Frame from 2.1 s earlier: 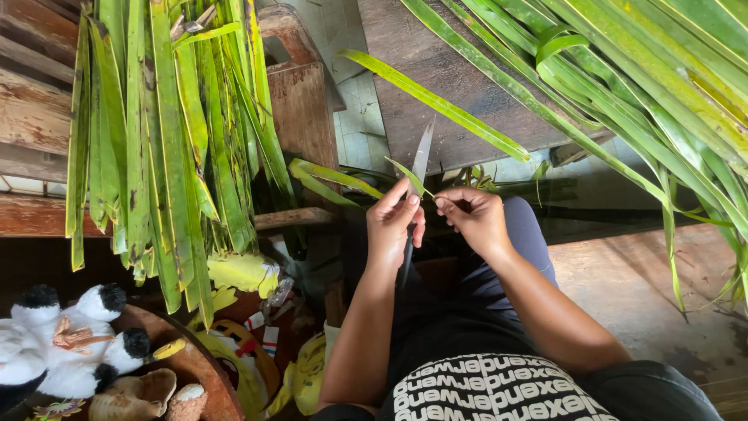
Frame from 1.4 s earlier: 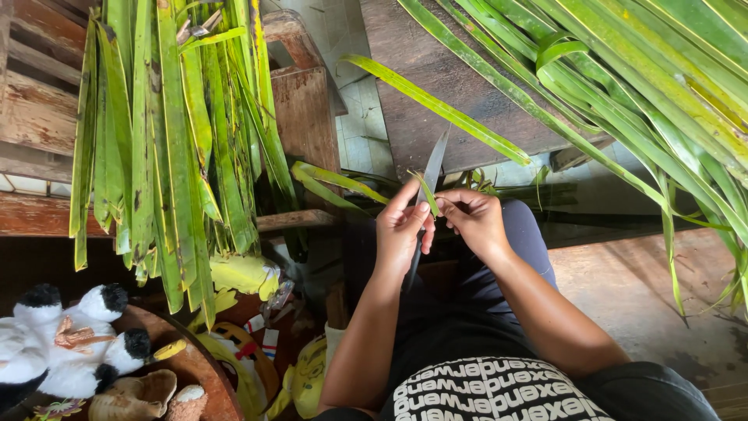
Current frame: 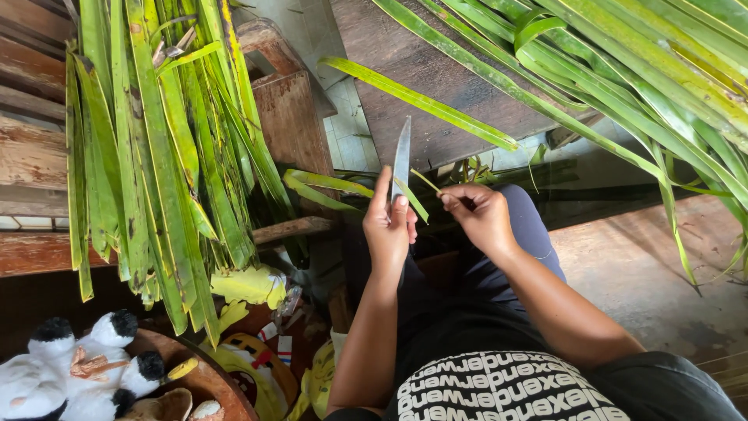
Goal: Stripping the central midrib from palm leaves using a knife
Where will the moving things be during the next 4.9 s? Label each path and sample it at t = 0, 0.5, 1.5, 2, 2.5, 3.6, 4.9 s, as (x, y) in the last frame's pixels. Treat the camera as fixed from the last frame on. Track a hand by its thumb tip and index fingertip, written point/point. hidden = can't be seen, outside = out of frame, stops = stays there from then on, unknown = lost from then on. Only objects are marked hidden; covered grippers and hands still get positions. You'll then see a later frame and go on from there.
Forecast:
black-handled knife: (399, 193) (426, 206) (411, 205) (392, 198) (430, 211) (407, 199) (406, 197)
left hand: (402, 198)/(386, 172) (422, 206)/(419, 177) (413, 205)/(406, 178) (391, 194)/(379, 171) (434, 213)/(428, 185) (407, 199)/(396, 173) (406, 197)/(398, 172)

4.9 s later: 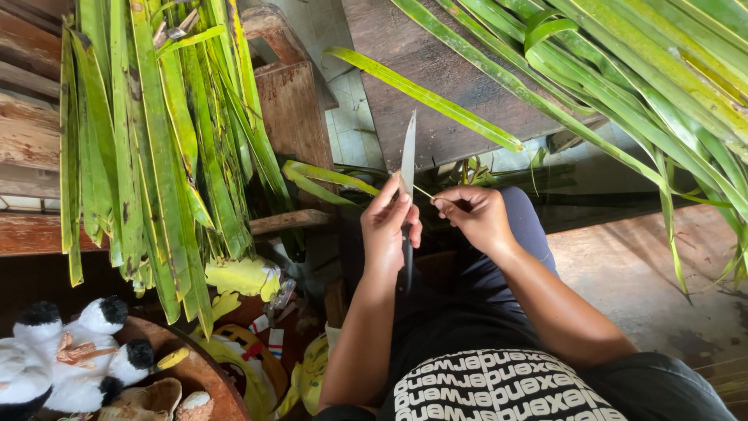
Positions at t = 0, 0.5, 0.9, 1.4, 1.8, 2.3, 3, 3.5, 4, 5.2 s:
black-handled knife: (406, 196) (391, 195) (412, 201) (411, 201) (432, 213) (414, 201) (426, 211) (420, 209) (427, 207) (420, 206)
left hand: (406, 196)/(397, 171) (389, 194)/(375, 169) (413, 200)/(404, 173) (411, 202)/(394, 170) (437, 213)/(412, 171) (413, 202)/(403, 172) (430, 210)/(425, 182) (424, 205)/(414, 175) (429, 208)/(423, 180) (419, 201)/(411, 178)

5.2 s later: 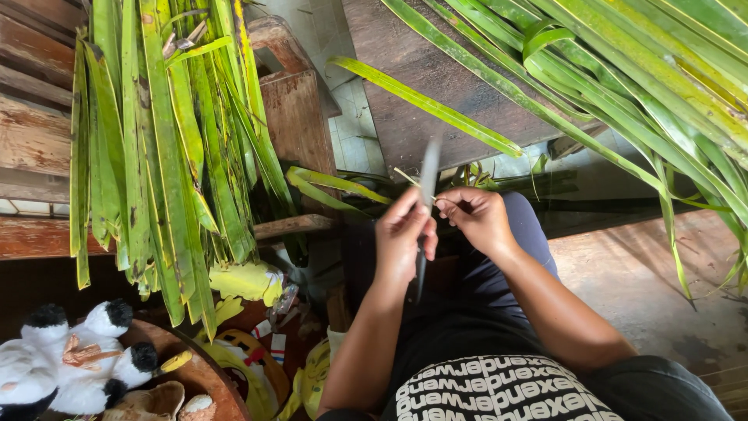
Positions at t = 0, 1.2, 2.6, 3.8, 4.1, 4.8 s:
black-handled knife: (424, 213) (415, 208) (403, 204) (422, 210) (414, 207) (438, 221)
thin palm leaf midrib: (438, 200) (407, 191) (419, 198) (441, 207) stops
left hand: (424, 207)/(417, 184) (415, 210)/(408, 184) (402, 207)/(390, 180) (425, 213)/(416, 186) (415, 211)/(402, 181) (440, 224)/(435, 191)
right hand: (439, 204)/(437, 202) (448, 212)/(448, 204) (445, 218)/(443, 214) (440, 214)/(438, 210) (444, 213)/(443, 208) (447, 214)/(446, 208)

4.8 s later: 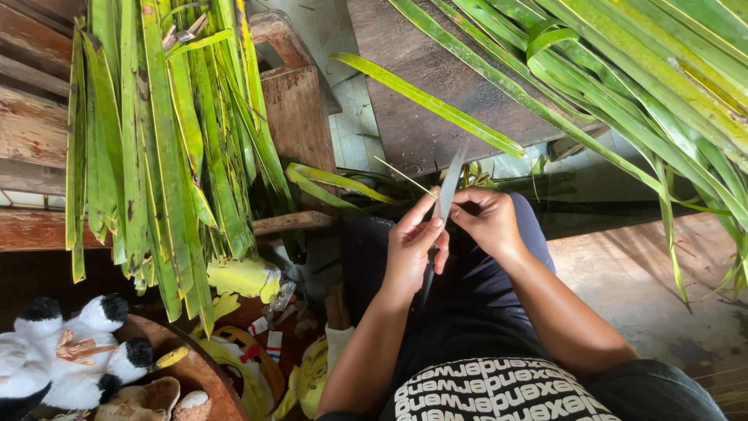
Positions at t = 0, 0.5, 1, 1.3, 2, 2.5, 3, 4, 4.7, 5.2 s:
black-handled knife: (438, 219) (424, 212) (423, 209) (422, 208) (382, 201) (454, 218) (617, 259) (675, 365) (656, 327) (503, 211)
thin palm leaf midrib: (442, 200) (441, 202) (444, 203) (444, 200) (448, 207) (525, 191) (700, 258) (727, 398) hidden hidden
left hand: (440, 221)/(434, 189) (423, 212)/(415, 184) (424, 212)/(415, 185) (421, 210)/(413, 183) (378, 197)/(363, 175) (466, 221)/(466, 213) (570, 227)/(588, 227) (659, 374)/(659, 369) (650, 337)/(644, 335) (506, 221)/(500, 208)
right hand: (447, 211)/(446, 206) (447, 210)/(445, 205) (449, 208)/(446, 204) (450, 206)/(448, 203) (454, 213)/(453, 212) (494, 191)/(490, 190) (642, 245)/(638, 258) (732, 388)/(723, 384) (659, 345)/(675, 334) (541, 213)/(550, 191)

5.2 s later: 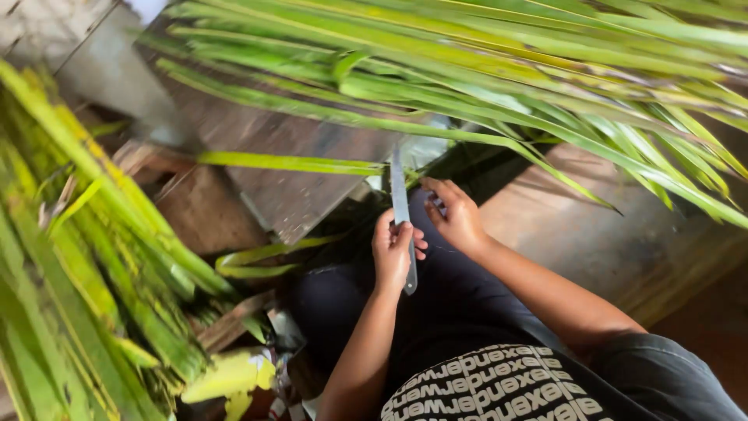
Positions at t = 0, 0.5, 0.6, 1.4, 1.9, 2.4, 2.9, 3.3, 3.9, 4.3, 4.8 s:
black-handled knife: (402, 216) (345, 230) (342, 232) (327, 248) (321, 251) (333, 253) (332, 253) (322, 247) (338, 249) stops
single green palm leaf: (292, 163) (280, 173) (278, 178) (222, 221) (243, 220) (257, 207) (263, 209) (290, 215) (302, 213) stops
left hand: (407, 225)/(400, 214) (350, 231)/(350, 234) (347, 234)/(347, 236) (327, 250)/(314, 229) (322, 254)/(306, 232) (333, 257)/(317, 231) (331, 257)/(318, 233) (323, 252)/(312, 232) (336, 255)/(329, 233) (330, 250)/(325, 232) (335, 255)/(324, 233)
right hand: (426, 205)/(422, 185) (363, 192)/(352, 178) (356, 196)/(351, 186) (338, 234)/(336, 236) (345, 245)/(343, 235) (339, 236)/(339, 233) (339, 237)/(340, 234) (342, 243)/(345, 242) (343, 235)/(344, 233) (346, 242)/(348, 242) (341, 237)/(342, 234)

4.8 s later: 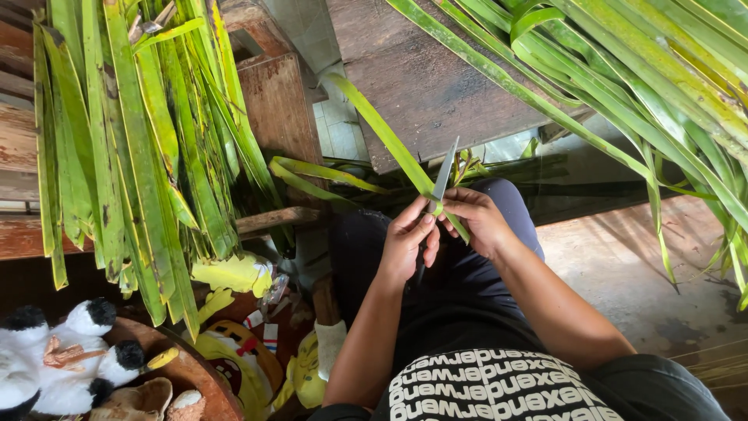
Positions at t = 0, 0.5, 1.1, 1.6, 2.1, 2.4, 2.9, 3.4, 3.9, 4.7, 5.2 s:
black-handled knife: (434, 207) (424, 199) (434, 211) (418, 196) (428, 206) (422, 200) (430, 205) (411, 196) (424, 204) stops
single green palm leaf: (407, 160) (399, 157) (409, 156) (400, 165) (410, 169) (408, 175) (420, 181) (414, 196) (421, 200) stops
left hand: (431, 215)/(430, 189) (421, 208)/(420, 185) (433, 218)/(430, 187) (416, 208)/(410, 180) (427, 214)/(423, 181) (419, 211)/(417, 182) (428, 215)/(425, 184) (409, 206)/(402, 179) (422, 212)/(415, 182) (414, 209)/(407, 181) (418, 215)/(413, 187)
right hand: (443, 202)/(440, 199) (443, 214)/(442, 216) (439, 205)/(437, 199) (437, 215)/(436, 214) (436, 206)/(432, 203) (438, 217)/(434, 215) (437, 198)/(435, 197) (433, 213)/(432, 213) (431, 203)/(430, 203) (425, 202)/(422, 204) (426, 199)/(424, 206)

